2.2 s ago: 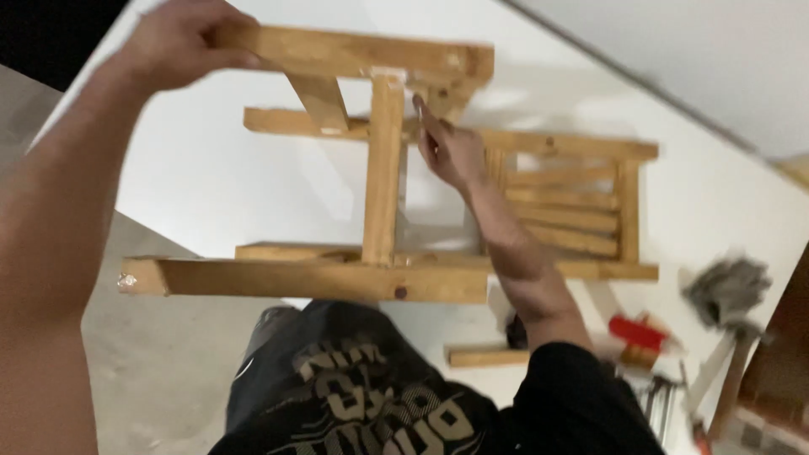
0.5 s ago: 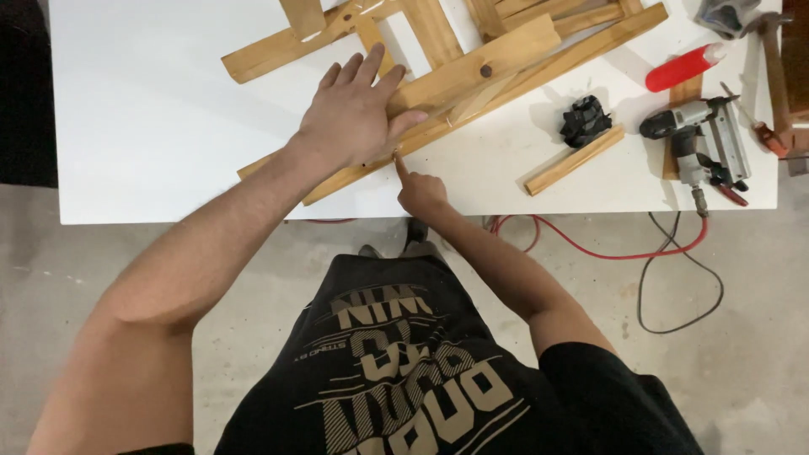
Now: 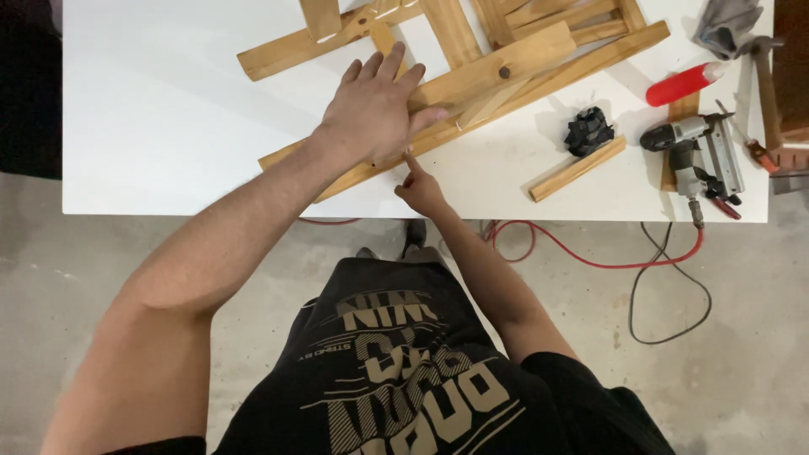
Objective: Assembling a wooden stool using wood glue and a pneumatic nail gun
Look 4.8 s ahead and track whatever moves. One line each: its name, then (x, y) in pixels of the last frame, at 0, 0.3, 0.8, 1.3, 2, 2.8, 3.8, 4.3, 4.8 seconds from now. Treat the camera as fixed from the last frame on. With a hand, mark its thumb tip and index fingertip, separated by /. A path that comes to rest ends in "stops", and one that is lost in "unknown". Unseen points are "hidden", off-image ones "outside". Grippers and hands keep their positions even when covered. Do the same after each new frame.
wooden chair frame: (449, 63) (449, 63) (449, 65) (456, 36) (453, 53) (453, 53) (450, 52) (448, 51) (442, 47)
crumpled black rag: (588, 131) (588, 131) (588, 131) (588, 131) (506, 188) (406, 159) (470, 41) (367, 59) outside
left hand: (446, 113)/(419, 73) (444, 111)/(420, 72) (446, 114)/(420, 73) (440, 122)/(420, 69) (530, 135)/(518, 165) (410, 77)/(390, 53) unknown
right hand: (402, 190)/(408, 151) (406, 184)/(412, 148) (409, 186)/(417, 150) (550, 160)/(577, 146) (522, 192)/(522, 164) (415, 174)/(417, 160) (487, 50)/(477, 27) (383, 51)/(379, 45) outside

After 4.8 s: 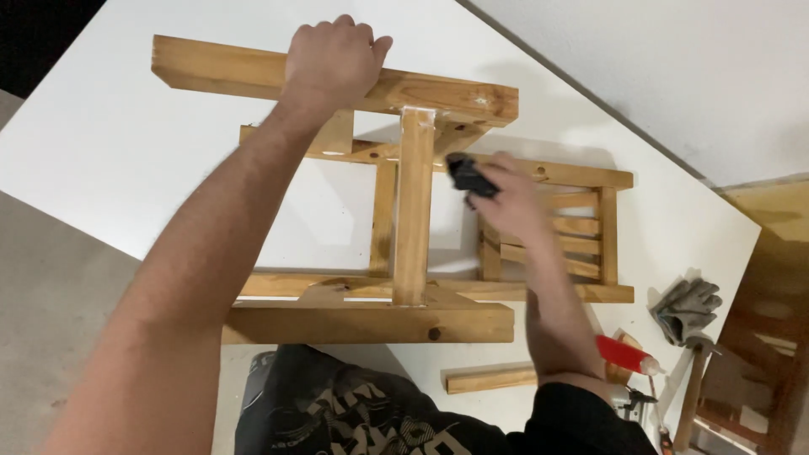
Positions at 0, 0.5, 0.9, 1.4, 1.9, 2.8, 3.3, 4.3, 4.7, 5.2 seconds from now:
wooden chair frame: (423, 215) (424, 211) (426, 208) (413, 217) (421, 213) (432, 233) (423, 222) (416, 224) (426, 222) (423, 226)
crumpled black rag: (469, 177) (445, 119) (461, 123) (441, 143) (468, 152) (461, 129) (380, 372) (379, 167) (424, 122) (406, 127)
left hand: (384, 38)/(359, 55) (390, 39)/(361, 77) (388, 39)/(356, 77) (384, 40)/(353, 73) (388, 40)/(360, 70) (371, 65)/(383, 74) (395, 42)/(372, 67) (400, 82)/(372, 84) (399, 94)/(378, 87) (396, 100)/(376, 92)
right hand: (468, 194)/(463, 178) (472, 139)/(444, 121) (468, 155)/(456, 124) (447, 165)/(451, 142) (477, 180)/(469, 161) (405, 115)/(405, 112) (351, 380)/(357, 384) (357, 173)/(377, 171) (403, 129)/(417, 124) (388, 136)/(400, 133)

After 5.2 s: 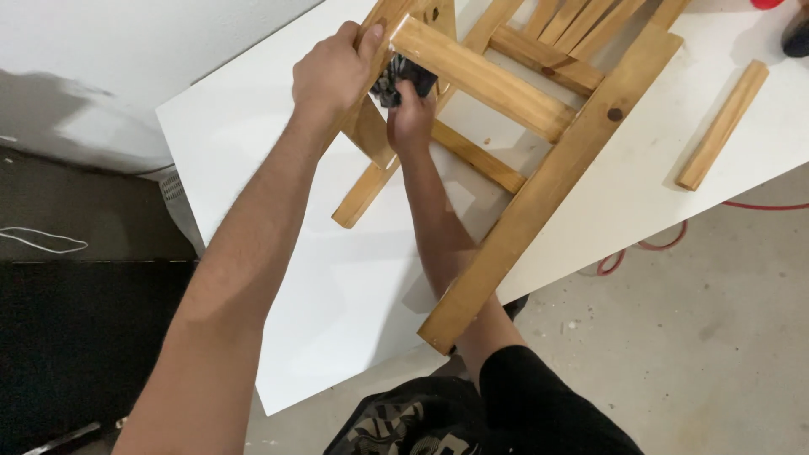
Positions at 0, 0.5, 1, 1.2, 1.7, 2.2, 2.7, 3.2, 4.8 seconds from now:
wooden chair frame: (499, 107) (501, 106) (480, 107) (478, 96) (496, 83) (491, 90) (488, 75) (486, 81) (488, 82)
crumpled black rag: (402, 80) (406, 135) (597, 295) (663, 228) (594, 61) (506, 88) (508, 109) (494, 92) (504, 96)
left hand: (373, 25)/(358, 54) (370, 25)/(356, 54) (376, 13)/(362, 45) (375, 7)/(358, 51) outside/(336, 47) outside/(346, 28) outside/(338, 27) outside/(333, 37) outside/(339, 36)
right hand: (400, 81)/(404, 70) (399, 153)/(402, 145) (590, 303)/(588, 307) (663, 230)/(670, 220) (602, 66)/(601, 32) (516, 78)/(508, 70) (515, 90)/(503, 76) (499, 71)/(492, 78) (496, 52)/(467, 41)

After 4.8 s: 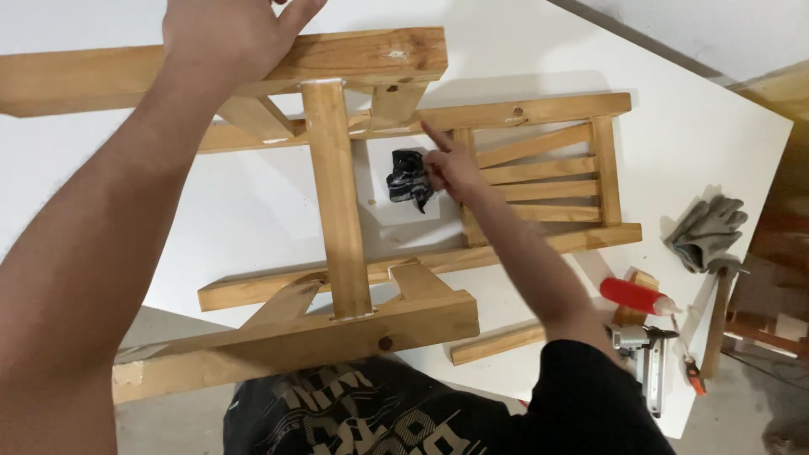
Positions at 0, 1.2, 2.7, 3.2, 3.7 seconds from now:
left hand: outside/(275, 20) outside/(272, 38) outside/(279, 35) stops
right hand: (429, 158)/(424, 122) (415, 159)/(409, 123) (408, 157)/(370, 133) (404, 154)/(363, 137) (422, 147)/(375, 134)

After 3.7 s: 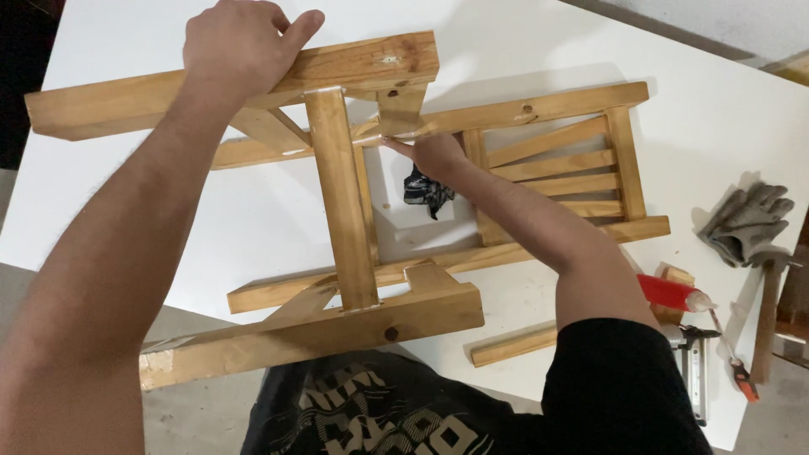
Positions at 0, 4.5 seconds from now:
right hand: (432, 147)/(385, 138) (194, 240)/(228, 201)

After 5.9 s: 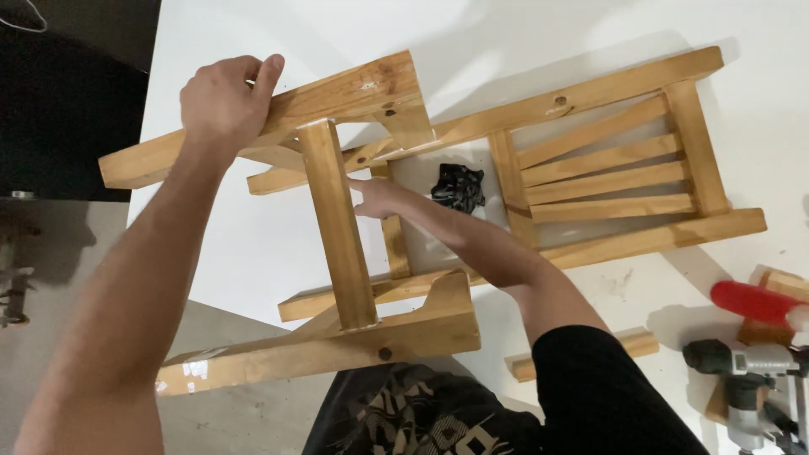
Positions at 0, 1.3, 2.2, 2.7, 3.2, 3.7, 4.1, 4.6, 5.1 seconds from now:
wooden chair frame: (386, 215) (348, 221) (320, 230) (311, 250) (314, 259) (314, 253) (317, 254) (304, 256) (308, 260)
left hand: (271, 56)/(263, 93) (327, 209)/(306, 187) (262, 231)/(234, 231) (246, 323)/(222, 334) (254, 333)/(226, 332) (256, 324)/(221, 311) (257, 326)/(224, 314) (248, 329)/(224, 339) (253, 331)/(224, 341)
right hand: (352, 205)/(343, 175) (520, 244)/(535, 220) (454, 136)/(453, 116) (299, 109)/(281, 124) (236, 146)/(248, 145) (233, 142)/(264, 148) (247, 145)/(279, 147) (306, 130)/(289, 148) (362, 135)/(344, 147)

